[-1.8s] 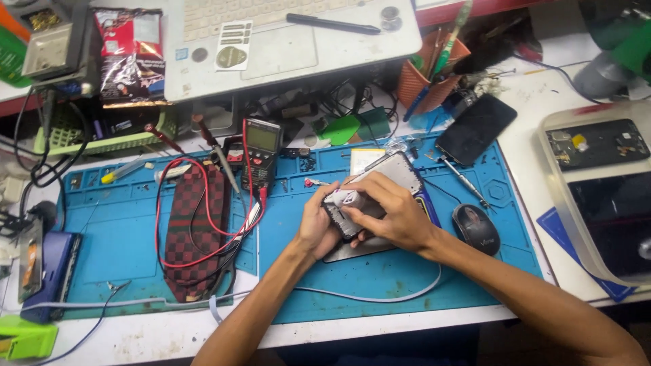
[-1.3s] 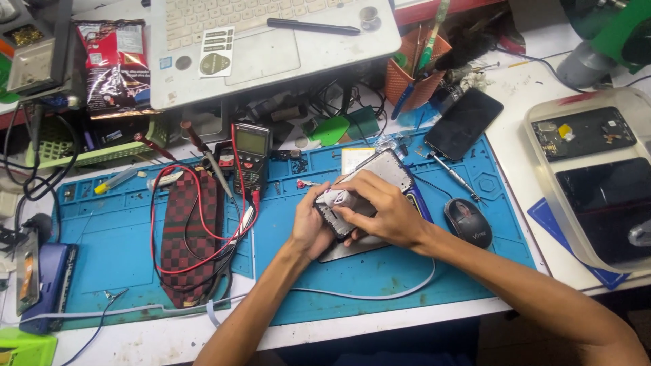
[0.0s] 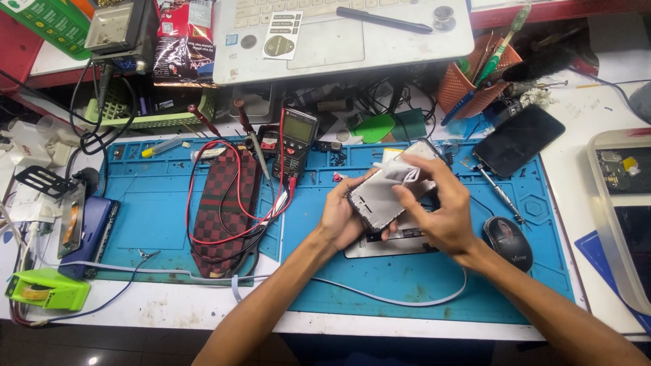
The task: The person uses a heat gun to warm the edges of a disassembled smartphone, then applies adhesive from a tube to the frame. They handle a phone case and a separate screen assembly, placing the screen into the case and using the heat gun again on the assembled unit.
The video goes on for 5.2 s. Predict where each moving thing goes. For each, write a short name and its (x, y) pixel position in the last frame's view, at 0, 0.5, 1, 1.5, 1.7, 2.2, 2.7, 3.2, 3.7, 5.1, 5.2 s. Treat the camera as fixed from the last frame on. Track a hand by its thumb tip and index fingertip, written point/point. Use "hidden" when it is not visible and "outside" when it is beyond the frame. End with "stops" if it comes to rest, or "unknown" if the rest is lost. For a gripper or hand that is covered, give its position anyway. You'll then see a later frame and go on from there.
silver phone frame with black edges: (390, 190) (385, 174) (369, 164) (373, 185) (373, 181) (378, 169) stops
white and purple glue tube: (401, 172) (434, 152) (458, 142) (409, 162) (403, 165) (396, 171) (386, 174) (379, 176) (389, 183) stops
small black glue cap: hidden hidden hidden hidden hidden hidden hidden (448, 153) (425, 178) stops
left hand: (364, 175)/(392, 170) (351, 168)/(380, 159) (334, 155)/(355, 150) (366, 177)/(363, 156) (383, 185)/(382, 152) (383, 183)/(389, 179) (385, 184)/(376, 178) (386, 183)/(385, 158) (396, 190)/(398, 168) stops
right hand: (396, 187)/(404, 155) (429, 167)/(444, 158) (454, 147)/(466, 144) (424, 177)/(412, 159) (421, 184)/(409, 166) (427, 178)/(416, 164) (453, 168)/(451, 164) (448, 164)/(450, 148) (428, 180)/(427, 174) stops

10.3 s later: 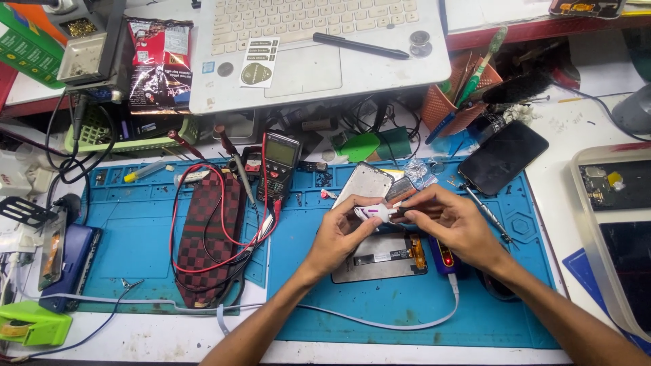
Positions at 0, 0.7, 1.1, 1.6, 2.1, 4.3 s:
white and purple glue tube: (373, 212) (380, 223) (382, 226) (382, 235) (390, 254) outside
left hand: (381, 221)/(384, 198) (388, 231)/(392, 209) (387, 232)/(391, 215) (391, 236)/(392, 215) (404, 248)/(393, 209) outside
right hand: (411, 214)/(404, 204) (406, 217)/(403, 229) (403, 220)/(403, 231) (398, 230)/(390, 215) (390, 247)/(382, 221) (454, 216)/(464, 186)

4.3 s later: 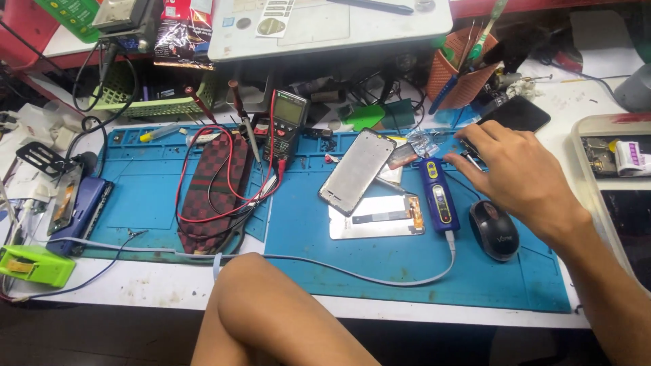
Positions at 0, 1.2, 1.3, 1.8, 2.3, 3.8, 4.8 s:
silver phone frame with black edges: (357, 171) (452, 145) (505, 154) outside outside (630, 165) (630, 165)
white and purple glue tube: (631, 158) outside outside outside outside outside (647, 190)
red smartphone body: (635, 249) (635, 249) (635, 249) (635, 249) (635, 249) outside (359, 154)
red phone back cover with grey inside: hidden hidden hidden hidden hidden outside (367, 158)
left hand: outside (470, 184)/(484, 110) (518, 193)/(546, 118) outside outside outside (374, 158)/(368, 136)
right hand: (447, 163)/(458, 137) (636, 172)/(628, 143) outside outside outside outside (371, 200)/(368, 151)

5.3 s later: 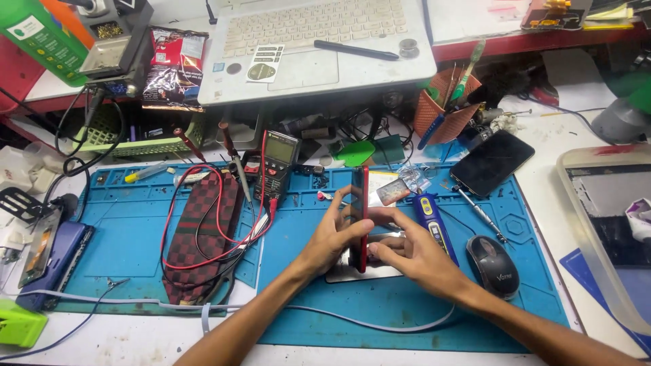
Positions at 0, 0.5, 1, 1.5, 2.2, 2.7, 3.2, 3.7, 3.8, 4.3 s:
red smartphone body: (359, 219) (359, 221) (362, 223) (364, 224) (370, 222) (369, 221) (356, 224) (354, 222) (354, 222) (336, 218)
red phone back cover with grey inside: (365, 219) (371, 220) (374, 222) (376, 222) (389, 222) (387, 222) (368, 222) (361, 221) (360, 221) (372, 215)
left hand: (374, 225)/(362, 187) (378, 230)/(362, 185) (379, 236)/(364, 187) (380, 236)/(364, 185) (391, 246)/(367, 187) (388, 247)/(366, 190) (372, 230)/(358, 187) (361, 222)/(359, 191) (360, 222)/(359, 191) (325, 213)/(347, 207)
right hand: (370, 252)/(364, 209) (378, 251)/(367, 209) (374, 254)/(366, 215) (374, 254)/(370, 207) (376, 261)/(372, 209) (376, 259)/(372, 205) (375, 258)/(370, 208) (361, 262)/(360, 213) (361, 263)/(360, 213) (388, 251)/(379, 204)

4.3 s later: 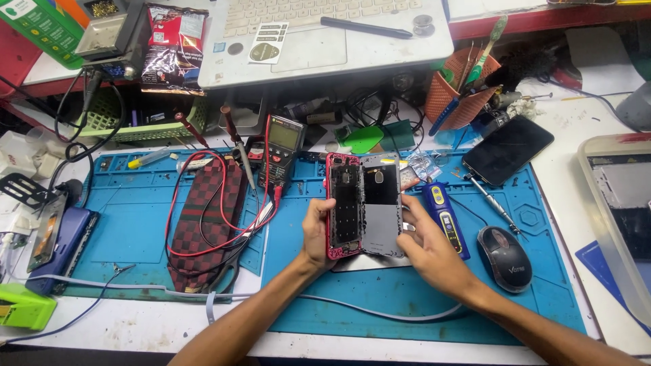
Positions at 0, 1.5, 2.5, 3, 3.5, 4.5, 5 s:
red smartphone body: (344, 206) (327, 207) (349, 208) (351, 208) (318, 191) (347, 207) (352, 216)
red phone back cover with grey inside: (381, 205) (350, 207) (399, 203) (401, 203) (471, 168) (418, 168) (384, 195)
left hand: (332, 202)/(356, 196) (350, 193)/(365, 181) (374, 196)/(370, 193) (371, 200)/(369, 197) (339, 176)/(339, 173) (353, 198)/(349, 172) (368, 196)/(374, 189)
right hand: (398, 243)/(389, 193) (422, 213)/(414, 188) (410, 210)/(428, 233) (422, 210)/(433, 240) (480, 194)/(483, 229) (423, 192)/(411, 200) (415, 200)/(404, 212)

